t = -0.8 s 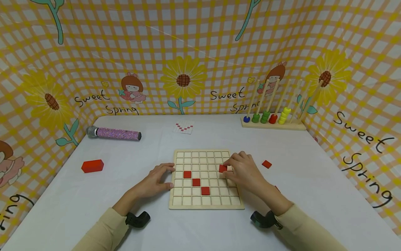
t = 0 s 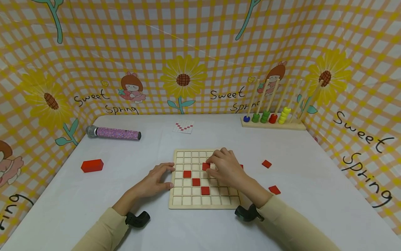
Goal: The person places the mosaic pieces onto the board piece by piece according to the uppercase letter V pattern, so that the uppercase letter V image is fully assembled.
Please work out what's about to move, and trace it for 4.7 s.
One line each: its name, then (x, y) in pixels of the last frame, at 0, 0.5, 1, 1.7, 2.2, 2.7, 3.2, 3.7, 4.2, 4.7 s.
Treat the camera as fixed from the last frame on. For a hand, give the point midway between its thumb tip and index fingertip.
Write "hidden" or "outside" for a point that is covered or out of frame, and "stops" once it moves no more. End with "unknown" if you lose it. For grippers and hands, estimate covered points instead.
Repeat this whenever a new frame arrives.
red square mosaic tile: (206, 167) (197, 166) (189, 165) (184, 166) (182, 166) stops
right hand: (218, 167) (209, 166) (201, 166) (196, 165) (193, 165) (191, 165) (191, 165) (191, 166) (194, 164) (201, 165)

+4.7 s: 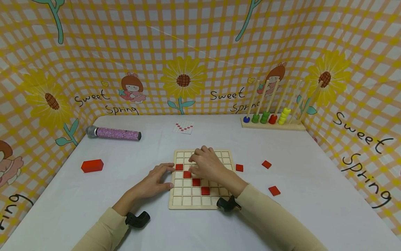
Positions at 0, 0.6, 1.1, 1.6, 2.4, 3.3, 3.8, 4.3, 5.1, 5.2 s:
right hand: (201, 165) (217, 167) (228, 167) (238, 167) (247, 168) (252, 168) (253, 168) (253, 168) (247, 168) (246, 169)

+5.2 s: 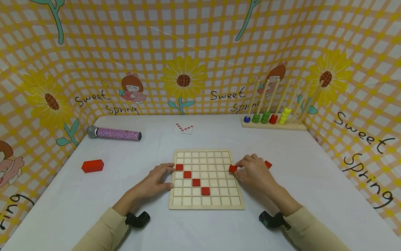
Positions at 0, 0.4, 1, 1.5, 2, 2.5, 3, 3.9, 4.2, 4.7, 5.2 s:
red square mosaic tile: (232, 169) (228, 171) (221, 176) (217, 179) (215, 180) stops
right hand: (246, 169) (241, 172) (234, 175) (230, 177) (228, 178) (227, 181) (226, 181) (228, 179) (231, 178) (233, 182) (238, 174)

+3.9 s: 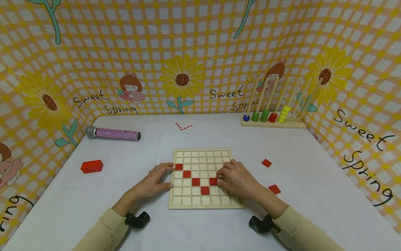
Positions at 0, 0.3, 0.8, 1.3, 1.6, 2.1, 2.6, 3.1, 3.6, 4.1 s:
right hand: (228, 178) (231, 178) (233, 181) (237, 173) (241, 169) (247, 165) (255, 161) (263, 160) (270, 160) (275, 162)

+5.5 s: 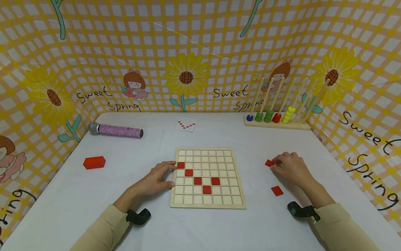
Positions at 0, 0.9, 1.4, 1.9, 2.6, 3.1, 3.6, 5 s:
red square mosaic tile: (269, 163) (268, 163) (258, 163) (243, 169) (235, 170) (230, 172) (226, 172) (223, 173)
right hand: (282, 165) (280, 163) (271, 164) (256, 169) (247, 171) (243, 171) (239, 172) (235, 172)

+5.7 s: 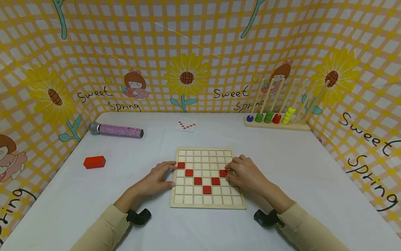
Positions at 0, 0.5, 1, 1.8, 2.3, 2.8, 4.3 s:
red square mosaic tile: hidden hidden hidden hidden hidden (276, 190) (260, 180)
right hand: (237, 172) (245, 172) (253, 174) (268, 178) (277, 183) (282, 187) (271, 180)

